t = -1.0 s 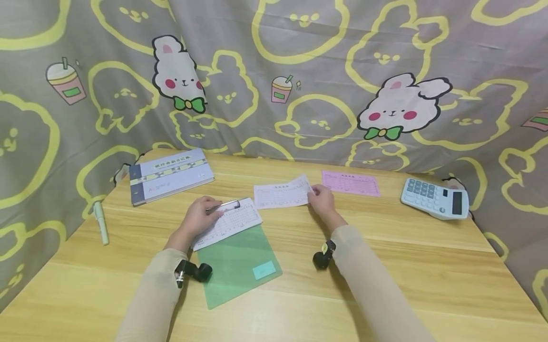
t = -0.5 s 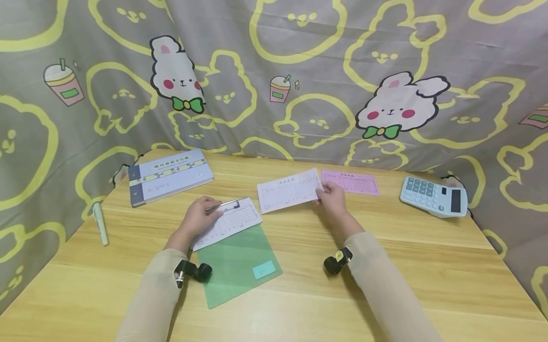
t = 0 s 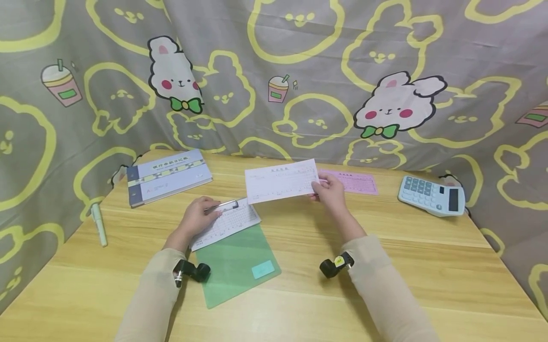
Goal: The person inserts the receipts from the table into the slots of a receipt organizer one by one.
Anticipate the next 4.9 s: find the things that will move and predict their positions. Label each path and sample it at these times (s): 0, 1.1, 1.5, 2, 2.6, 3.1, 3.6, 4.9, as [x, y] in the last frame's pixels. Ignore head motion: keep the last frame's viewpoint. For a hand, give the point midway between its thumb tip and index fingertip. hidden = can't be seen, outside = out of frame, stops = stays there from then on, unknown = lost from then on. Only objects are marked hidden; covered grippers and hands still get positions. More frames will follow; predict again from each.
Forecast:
white receipt: [282, 181] [222, 221] [223, 231] [223, 231] [224, 232] [227, 235] [226, 232] [227, 222]
right hand: [314, 181] [256, 216] [256, 222] stops

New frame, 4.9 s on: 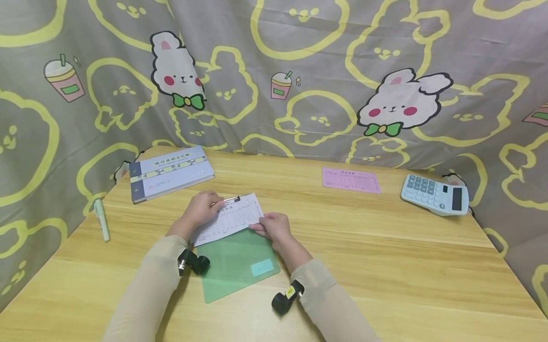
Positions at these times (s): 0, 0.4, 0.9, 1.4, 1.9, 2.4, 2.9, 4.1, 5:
right hand: [258, 220] [259, 219] [258, 218] [256, 218] [260, 217] [288, 199] [352, 178] [384, 187] [377, 192]

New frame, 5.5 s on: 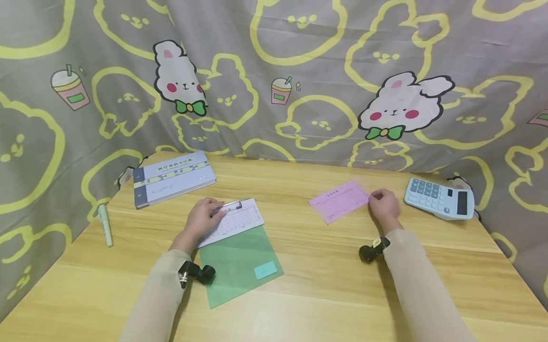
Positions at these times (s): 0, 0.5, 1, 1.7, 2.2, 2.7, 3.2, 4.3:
pink receipt: [340, 201] [336, 203] [335, 201] [334, 200] [333, 205] [319, 199] [301, 177] [284, 205]
right hand: [376, 196] [360, 193] [359, 192] [360, 193] [360, 196] [348, 193] [325, 190] [313, 202]

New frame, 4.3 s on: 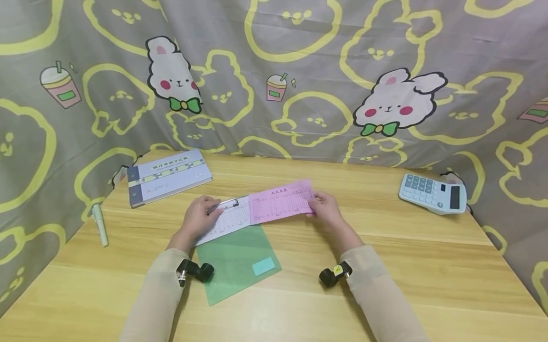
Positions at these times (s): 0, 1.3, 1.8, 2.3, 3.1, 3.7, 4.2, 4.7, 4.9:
pink receipt: [281, 202] [261, 201] [233, 208] [225, 220] [226, 227] [229, 235] [226, 229] stops
right hand: [309, 199] [292, 198] [264, 205] [255, 215] [255, 219] stops

